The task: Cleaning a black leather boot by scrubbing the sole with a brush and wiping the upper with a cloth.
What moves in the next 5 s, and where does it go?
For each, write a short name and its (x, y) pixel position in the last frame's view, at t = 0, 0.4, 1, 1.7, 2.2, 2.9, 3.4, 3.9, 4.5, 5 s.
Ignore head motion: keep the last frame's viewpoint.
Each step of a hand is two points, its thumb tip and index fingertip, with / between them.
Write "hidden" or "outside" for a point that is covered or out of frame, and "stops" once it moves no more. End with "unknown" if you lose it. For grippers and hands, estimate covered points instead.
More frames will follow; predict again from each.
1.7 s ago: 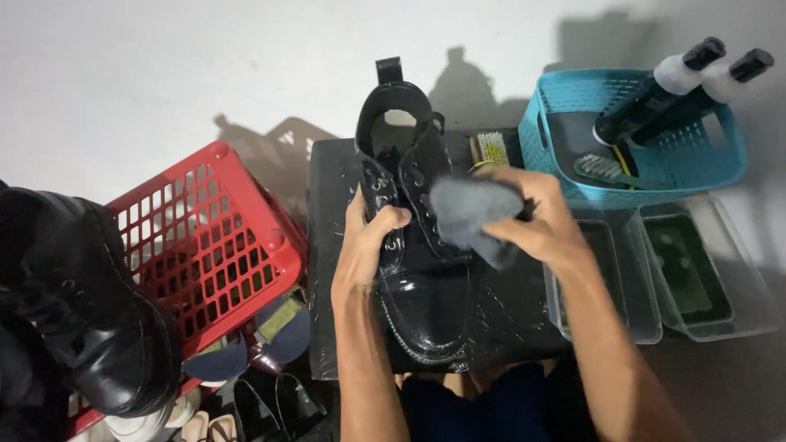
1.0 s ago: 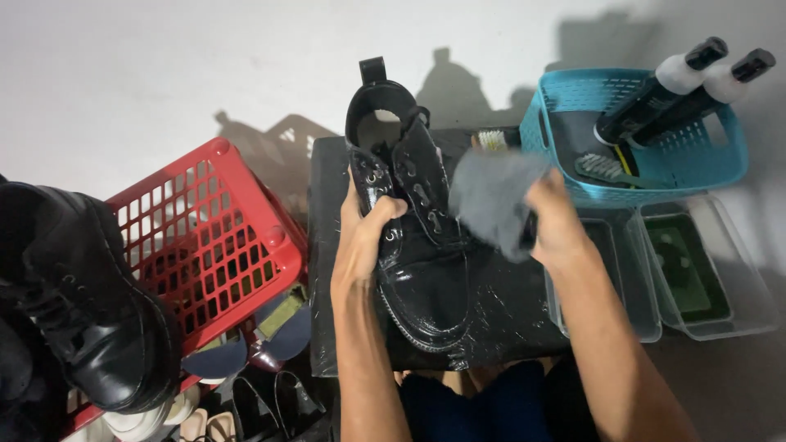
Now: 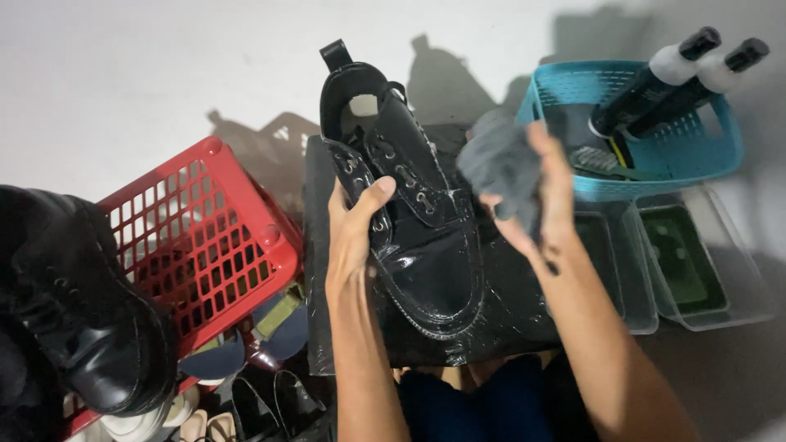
gray and yellow cloth: (504, 172) (497, 248) (496, 203) (506, 154) (491, 187) (474, 183) (471, 185) (471, 181) (479, 175) (478, 175)
left hand: (397, 187)/(377, 163) (393, 184)/(363, 160) (385, 183)/(334, 161) (359, 181)/(352, 153) (380, 206)/(365, 176) (394, 211)/(378, 172) (393, 209)/(374, 173) (392, 206)/(369, 169) stops
right hand: (524, 110)/(505, 132) (482, 246)/(474, 204) (478, 199)/(489, 193) (552, 136)/(524, 143) (500, 211)/(501, 167) (482, 197)/(484, 138) (462, 200)/(464, 148) (466, 200)/(472, 161) (480, 192)/(493, 160) (477, 189)/(495, 159)

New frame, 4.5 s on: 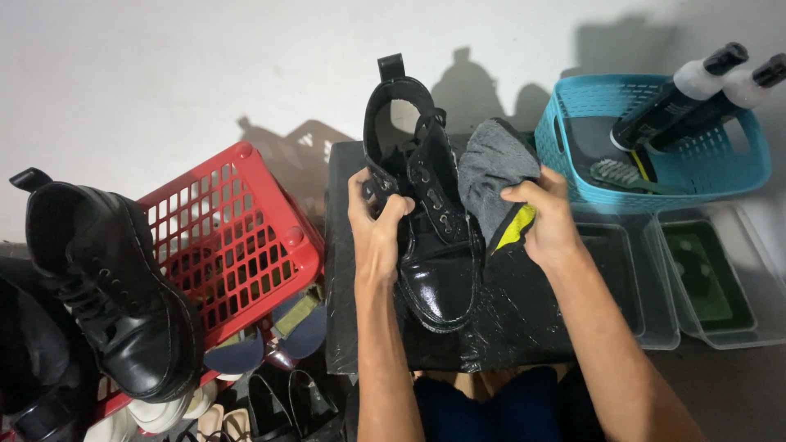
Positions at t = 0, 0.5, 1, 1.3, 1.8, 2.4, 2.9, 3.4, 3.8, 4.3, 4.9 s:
right hand: (498, 196)/(512, 165) (496, 193)/(514, 164) (493, 195)/(511, 164) (493, 199)/(504, 168) (493, 196)/(507, 165) (489, 196)/(496, 168) (485, 197)/(488, 167) (484, 194)/(488, 162) (482, 197)/(484, 165) (487, 188)/(493, 160) (499, 166)/(505, 146)

